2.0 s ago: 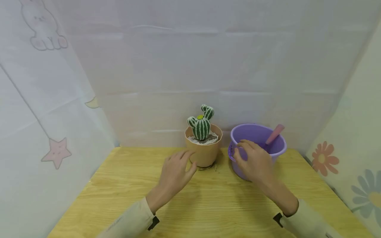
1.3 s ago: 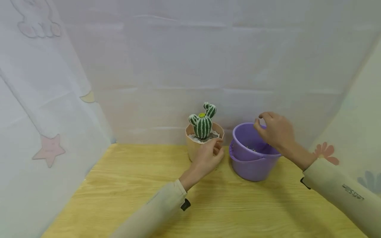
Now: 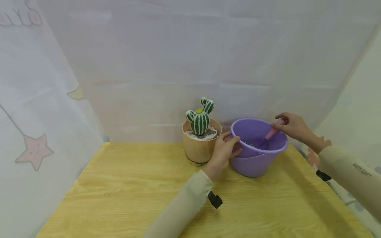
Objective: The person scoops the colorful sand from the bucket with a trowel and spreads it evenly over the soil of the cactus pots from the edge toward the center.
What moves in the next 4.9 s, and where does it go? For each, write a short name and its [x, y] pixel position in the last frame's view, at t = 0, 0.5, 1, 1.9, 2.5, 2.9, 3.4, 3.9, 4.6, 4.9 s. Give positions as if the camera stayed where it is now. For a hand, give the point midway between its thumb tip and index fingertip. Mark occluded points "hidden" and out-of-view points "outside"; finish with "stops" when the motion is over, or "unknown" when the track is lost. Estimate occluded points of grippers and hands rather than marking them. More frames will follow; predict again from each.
purple trowel with pink handle: [268, 137] [264, 134] [260, 134] [264, 132] [262, 134] [259, 135] [261, 134] [265, 137] stops
right hand: [268, 122] [260, 121] [255, 130] [258, 129] [257, 131] [252, 134] [254, 132] [258, 134] [264, 132] [263, 133]

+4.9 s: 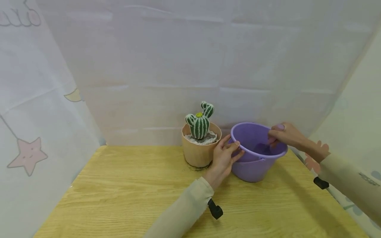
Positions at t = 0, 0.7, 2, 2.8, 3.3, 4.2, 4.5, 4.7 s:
purple trowel with pink handle: [269, 141] [263, 143] [267, 135] [271, 133] [271, 133] [268, 130] [264, 128] [262, 127]
left hand: [230, 138] [230, 139] [230, 139] [230, 139] [232, 141] [228, 146] [221, 147] [214, 146]
right hand: [264, 137] [258, 137] [270, 129] [276, 128] [276, 127] [274, 124] [270, 122] [267, 121]

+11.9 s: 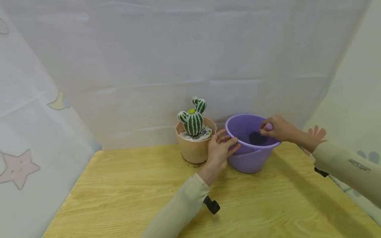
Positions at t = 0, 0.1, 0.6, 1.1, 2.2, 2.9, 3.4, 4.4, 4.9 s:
right hand: [255, 132] [256, 132] [260, 131] [260, 132] [261, 131] [261, 130] [262, 130] [266, 123] [268, 123]

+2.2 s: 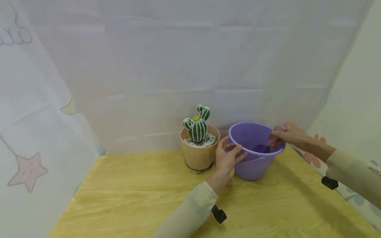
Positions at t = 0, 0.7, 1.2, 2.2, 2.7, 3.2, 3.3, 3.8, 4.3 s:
right hand: [264, 138] [264, 137] [265, 137] [269, 130] [271, 130] [274, 129] [274, 130] [278, 131] [278, 130]

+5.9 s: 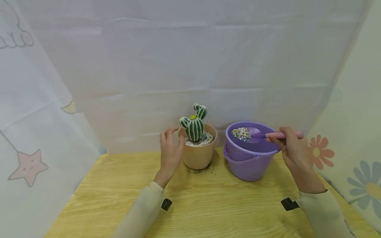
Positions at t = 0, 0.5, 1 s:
purple trowel with pink handle: [266, 136] [262, 136] [252, 133]
right hand: [270, 129] [266, 129] [255, 127]

